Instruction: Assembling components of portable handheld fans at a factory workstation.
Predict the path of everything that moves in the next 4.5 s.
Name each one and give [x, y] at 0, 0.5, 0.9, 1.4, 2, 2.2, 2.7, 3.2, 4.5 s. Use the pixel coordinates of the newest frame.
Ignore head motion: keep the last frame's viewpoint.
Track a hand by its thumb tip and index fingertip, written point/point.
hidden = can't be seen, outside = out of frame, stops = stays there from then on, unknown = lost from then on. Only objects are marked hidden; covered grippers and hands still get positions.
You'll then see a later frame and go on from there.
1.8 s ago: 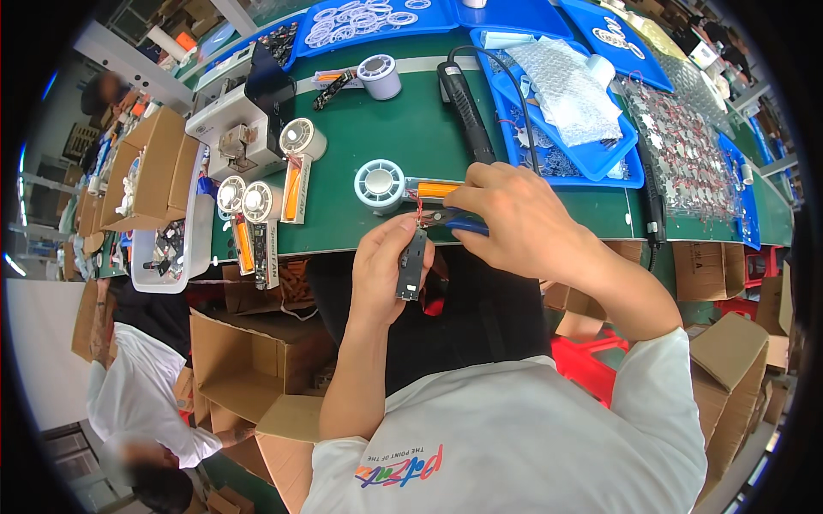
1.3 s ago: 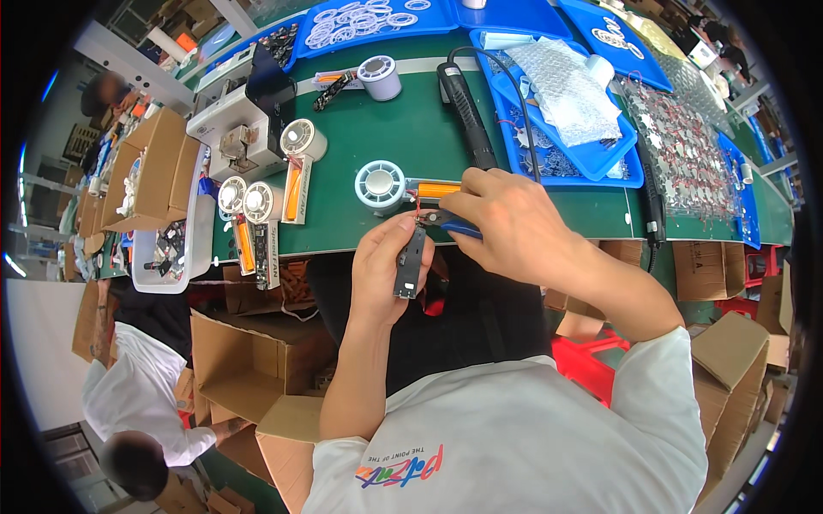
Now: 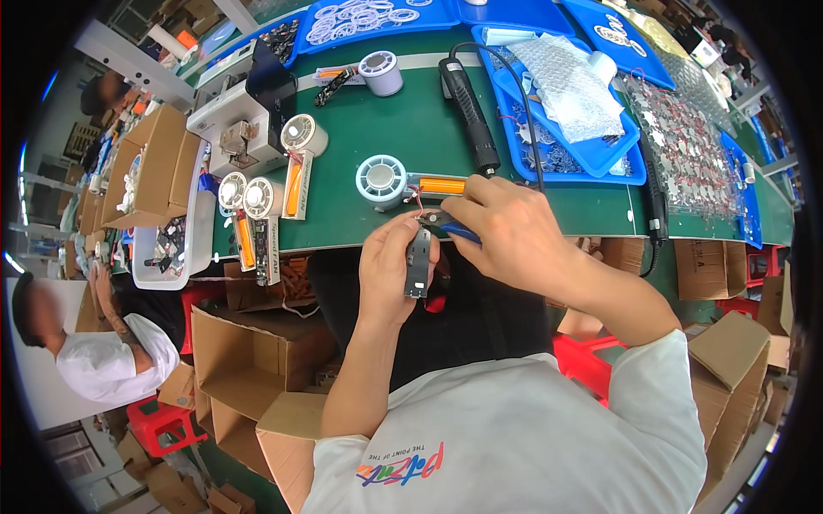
black circuit board panel: [417, 265] [396, 281] [366, 235] [384, 144] hidden hidden hidden hidden hidden
blue-handled wire cutters: [453, 226] [417, 132] stops
orange cylindrical battery: [442, 185] [442, 185] [442, 185] [442, 185] [442, 185] [442, 185] [419, 180] [408, 236] [443, 232]
left hand: [408, 221]/[433, 211] [381, 235]/[402, 224] [334, 225]/[316, 197] [338, 218]/[312, 187] [325, 234]/[308, 206] [345, 225]/[328, 198] [378, 214]/[376, 200] [364, 198]/[399, 183] [398, 188]/[435, 184]
right hand: [466, 231]/[458, 210] [429, 135]/[432, 113] [404, 238]/[407, 227] [435, 152]/[443, 167] [365, 36]/[371, 45] [421, 124]/[423, 122] [424, 189]/[432, 174] [429, 193]/[429, 189] [478, 271]/[469, 200]

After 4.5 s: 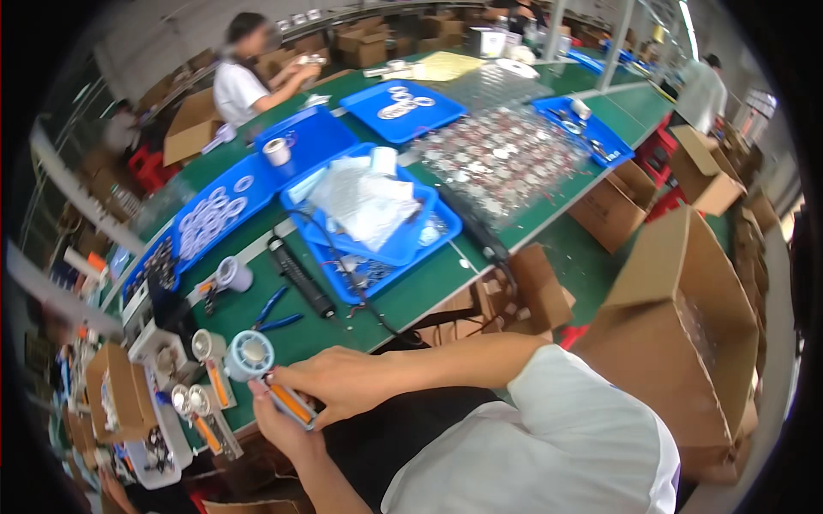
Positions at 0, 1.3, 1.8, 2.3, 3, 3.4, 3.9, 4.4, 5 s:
light blue handheld fan body: [264, 374] [255, 376] [253, 377] [255, 367] [262, 356] [240, 364] [247, 383] [260, 376] [264, 361]
orange cylindrical battery: [291, 402] [273, 418] [271, 415] [276, 406] [294, 389] [283, 404] [281, 371] [312, 354] [313, 361]
left hand: [250, 389]/[272, 374] [216, 398]/[254, 384] [214, 383]/[248, 372] [218, 376]/[252, 365] [236, 367]/[251, 344] [221, 377]/[240, 368] [212, 400]/[253, 389] [234, 392]/[262, 375] [271, 408]/[306, 392]
right hand: [322, 417]/[286, 380] [297, 426]/[258, 395] [285, 412]/[256, 384] [307, 412]/[274, 371] [320, 402]/[281, 362] [297, 416]/[287, 396] [301, 377]/[277, 350] [324, 358]/[300, 326] [334, 367]/[315, 342]

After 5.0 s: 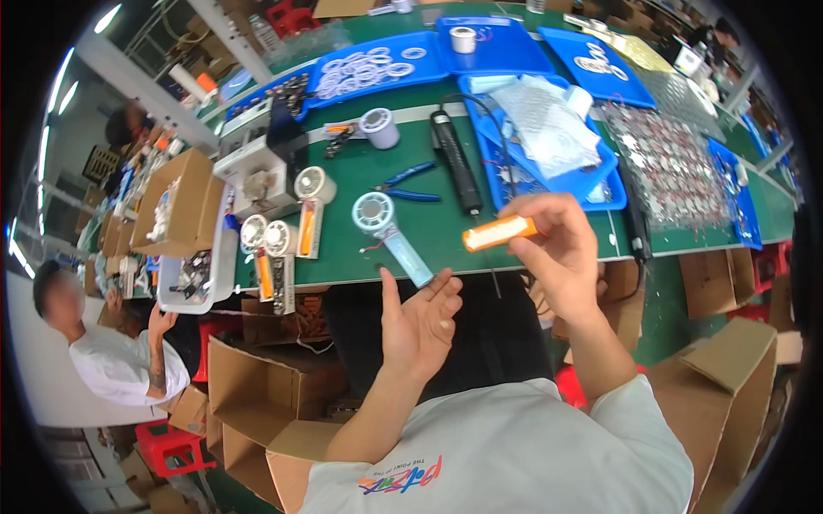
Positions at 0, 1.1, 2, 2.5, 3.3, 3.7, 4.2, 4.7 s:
orange cylindrical battery: [499, 233] [513, 256] [518, 225] [558, 219] [572, 231] [509, 257] [402, 400] [428, 454]
left hand: [391, 266]/[441, 266] [501, 255]/[500, 247] [523, 228]/[521, 220] [535, 211]/[542, 210] [556, 217]/[564, 216] [481, 239]/[501, 229] [363, 384]/[372, 368] [364, 447]/[381, 433]
right hand: [515, 250]/[521, 213] [512, 270]/[524, 248] [531, 248]/[542, 230] [570, 241]/[583, 224] [577, 253]/[591, 236] [522, 278]/[533, 257] [402, 397]/[398, 383] [430, 442]/[432, 433]

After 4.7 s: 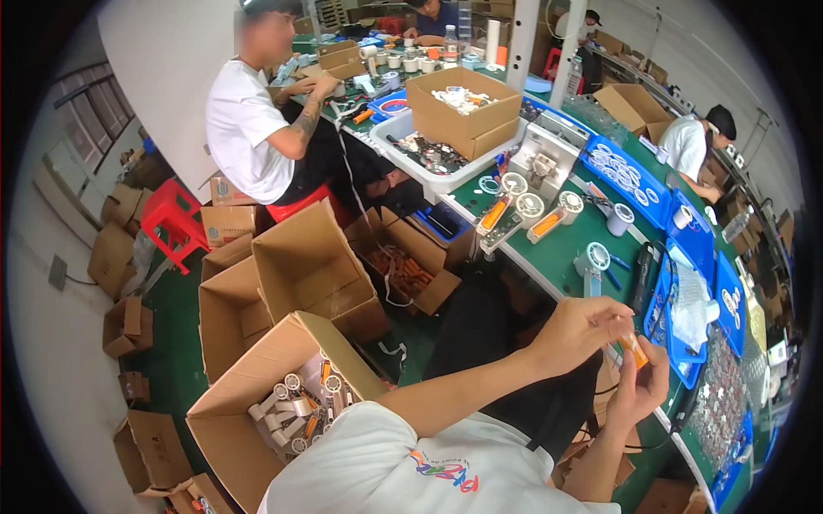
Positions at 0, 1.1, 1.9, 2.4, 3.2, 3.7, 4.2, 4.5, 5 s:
orange cylindrical battery: [634, 352] [693, 332] [682, 341] [666, 345] [696, 340] [693, 324] [626, 349] [474, 309] hidden
left hand: [619, 318]/[628, 318] [663, 311]/[663, 310] [666, 316]/[665, 317] [648, 308]/[651, 304] [514, 91]/[498, 94] [541, 92]/[538, 91] [609, 354]/[619, 334] [469, 310]/[457, 309] [517, 291]/[506, 291]
right hand: [626, 353]/[639, 342] [689, 335]/[695, 329] [690, 346]/[694, 343] [662, 354]/[671, 345] [695, 348]/[700, 342] [687, 333]/[697, 324] [610, 354]/[622, 341] [566, 370]/[570, 351] [586, 352]/[592, 354]

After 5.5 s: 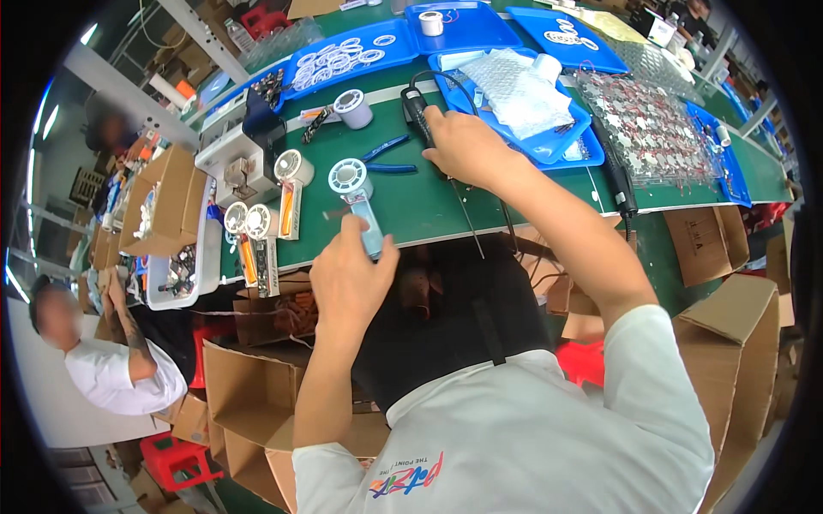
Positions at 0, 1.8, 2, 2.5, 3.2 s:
light blue handheld fan body: [358, 200] [427, 208] [429, 209] [430, 208] [436, 208]
black electric screwdriver: [426, 130] [701, 170] [679, 150] [610, 144] [589, 144]
left hand: [387, 240]/[357, 228] [408, 213]/[403, 198] [406, 216]/[398, 200] [394, 235]/[387, 227] [393, 237]/[388, 237]

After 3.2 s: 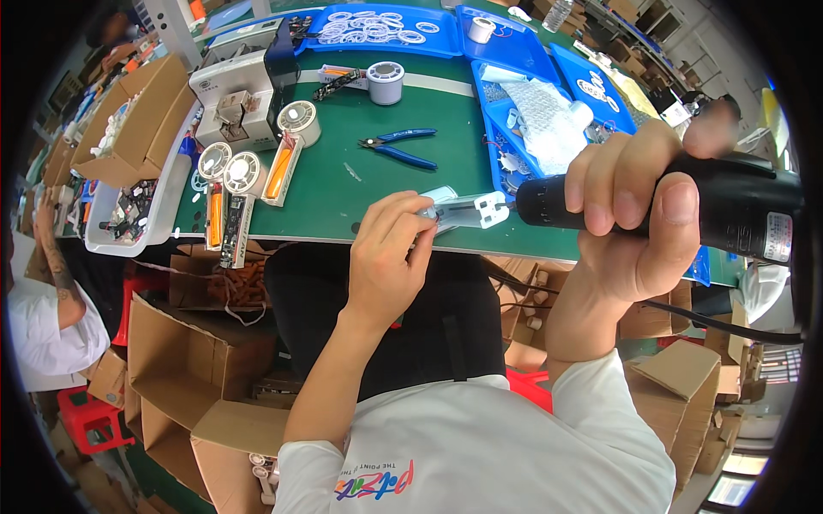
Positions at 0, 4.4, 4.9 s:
black electric screwdriver: [656, 208] [598, 183] [593, 181]
right hand: [683, 194]/[699, 116] [678, 225]/[696, 135] [675, 222]/[693, 136]

